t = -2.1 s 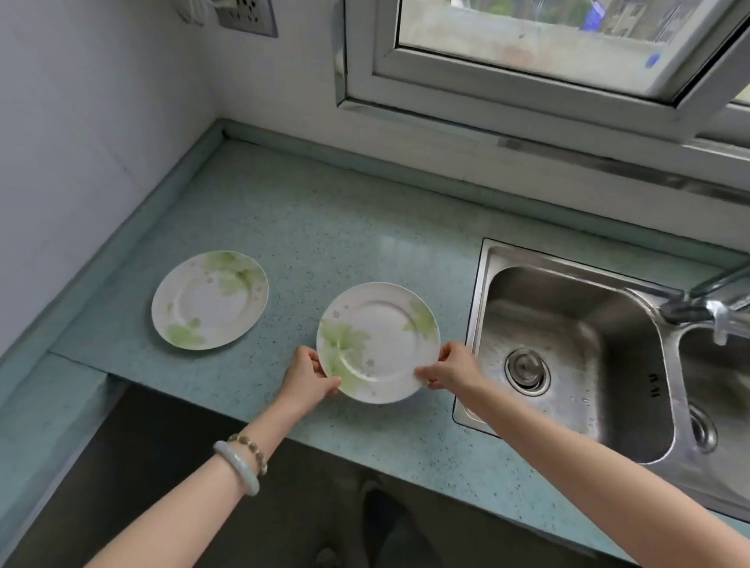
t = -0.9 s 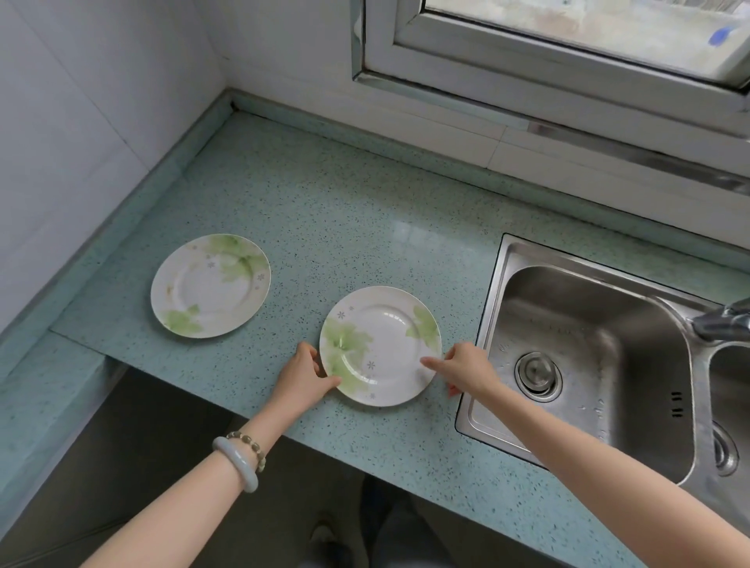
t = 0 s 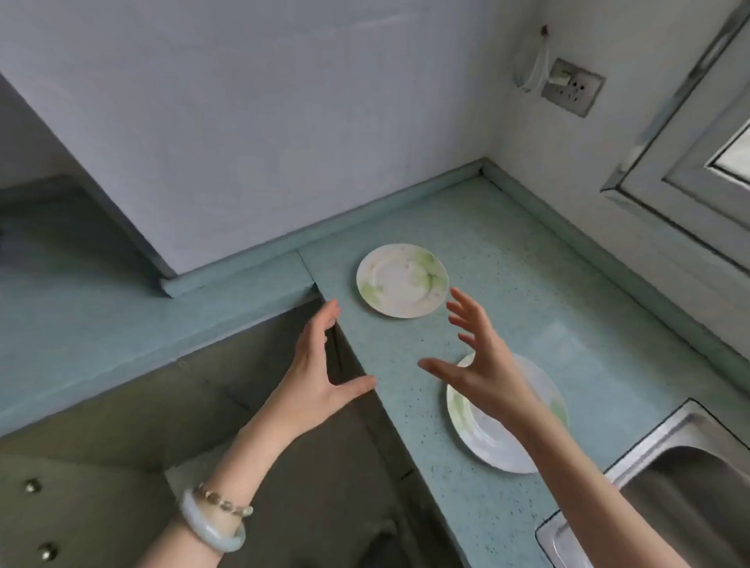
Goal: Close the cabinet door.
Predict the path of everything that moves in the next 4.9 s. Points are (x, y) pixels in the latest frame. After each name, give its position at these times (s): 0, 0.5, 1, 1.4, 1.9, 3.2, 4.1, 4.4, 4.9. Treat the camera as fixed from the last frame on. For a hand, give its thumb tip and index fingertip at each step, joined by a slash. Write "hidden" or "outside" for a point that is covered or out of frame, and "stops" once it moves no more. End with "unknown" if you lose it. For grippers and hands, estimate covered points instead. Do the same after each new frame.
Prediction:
left hand: (378, 380)/(336, 298) outside unknown
right hand: (417, 364)/(448, 290) (89, 553)/(97, 422) outside unknown

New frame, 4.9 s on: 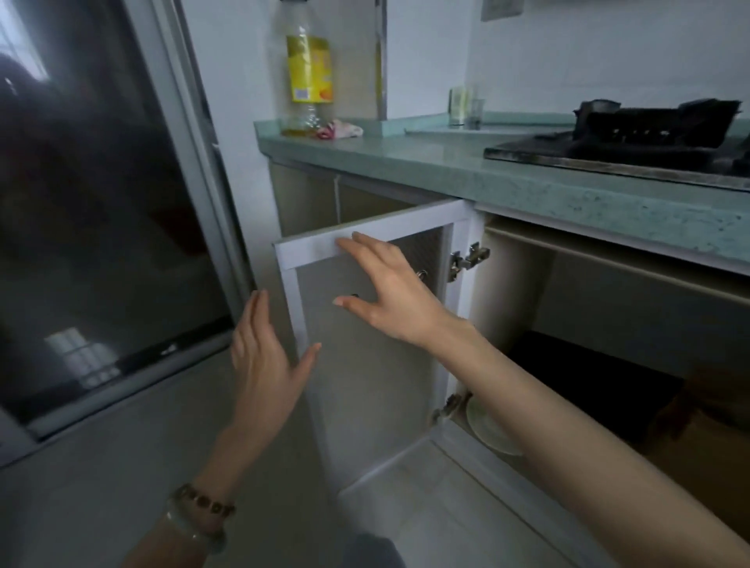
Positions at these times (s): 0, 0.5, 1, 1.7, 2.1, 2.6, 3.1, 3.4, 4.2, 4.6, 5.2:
olive cabinet door, left-hinged: (375, 351) (370, 346) (394, 378) (471, 399) (496, 379) (508, 369) (501, 352) (513, 356) stops
left hand: (318, 345)/(261, 295) (302, 330)/(286, 297) (355, 376)/(338, 353) (536, 413)/(510, 377) (615, 406)/(591, 349) (656, 406)/(640, 330) (657, 378)/(653, 308) (712, 401)/(707, 323) unknown
right hand: (337, 301)/(341, 237) (267, 280)/(262, 228) (338, 297)/(331, 273) (562, 342)/(550, 306) (678, 334)/(652, 291) outside/(708, 271) outside/(728, 248) outside unknown

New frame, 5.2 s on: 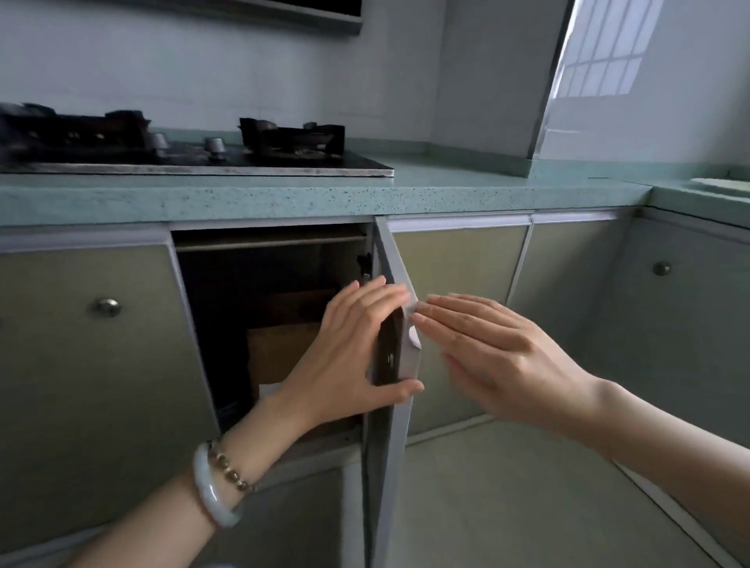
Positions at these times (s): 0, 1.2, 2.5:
olive cabinet door, right-hinged: (388, 398) (259, 342) (235, 287)
left hand: (424, 380)/(403, 286) (174, 295)/(161, 288) (107, 239)/(74, 222)
right hand: (444, 344)/(418, 314) (188, 297)/(165, 246) (172, 251)/(160, 233)

